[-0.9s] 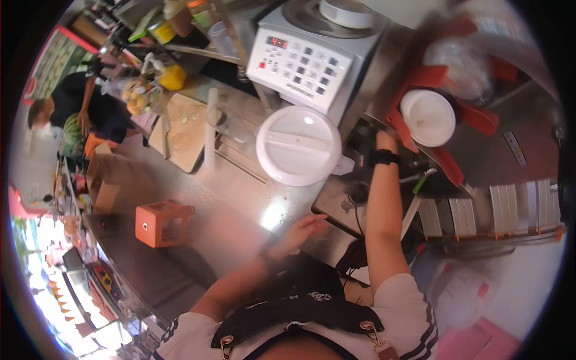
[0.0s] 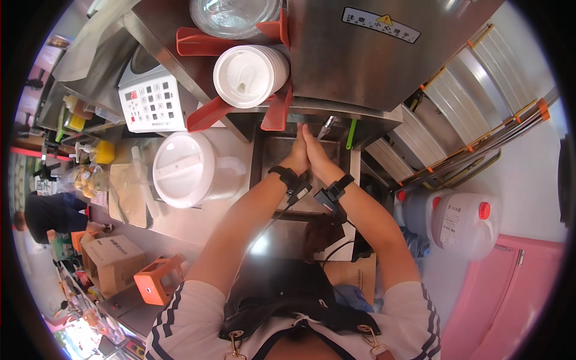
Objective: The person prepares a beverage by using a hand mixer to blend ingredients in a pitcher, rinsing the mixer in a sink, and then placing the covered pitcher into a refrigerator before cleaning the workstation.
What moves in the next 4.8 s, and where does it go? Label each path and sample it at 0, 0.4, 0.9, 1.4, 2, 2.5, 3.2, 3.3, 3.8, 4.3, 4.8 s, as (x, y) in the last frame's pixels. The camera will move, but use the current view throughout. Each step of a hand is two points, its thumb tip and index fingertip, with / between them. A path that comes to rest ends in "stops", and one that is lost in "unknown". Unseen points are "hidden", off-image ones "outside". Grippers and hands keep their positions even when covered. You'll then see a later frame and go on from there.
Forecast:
left hand: (299, 124)/(316, 132) (287, 129)/(308, 130) (292, 124)/(313, 121) (287, 128)/(307, 131) (323, 133)/(328, 138) (323, 146)/(323, 136) (254, 227)/(255, 227) (234, 245)/(237, 238) (205, 300)/(211, 290) (201, 301)/(202, 291) (173, 297)/(171, 292)
right hand: (309, 129)/(300, 129) (296, 132)/(297, 134) (300, 135)/(301, 124) (304, 134)/(300, 136) (332, 110)/(329, 109) (335, 104)/(334, 99) (353, 166)/(355, 163) (349, 177)/(352, 169) (211, 273)/(205, 258) (194, 266)/(195, 265) (157, 265)/(163, 261)

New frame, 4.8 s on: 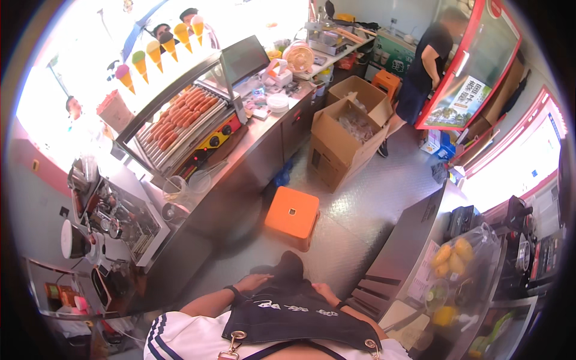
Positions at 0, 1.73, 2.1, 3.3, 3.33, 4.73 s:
white round plastic lid: (278, 103) (278, 103) (274, 105) (280, 91) (280, 90) (268, 88)
left hand: (267, 280)/(273, 273) (350, 87)/(361, 83) (298, 54)/(308, 56) (332, 21)/(339, 27) (332, 21)/(339, 27) (273, 102)/(270, 106)
right hand: (311, 284)/(311, 287) (331, 127)/(327, 127) (280, 112)/(279, 107) (285, 98)/(279, 102) (285, 98)/(279, 101) (267, 90)/(262, 101)

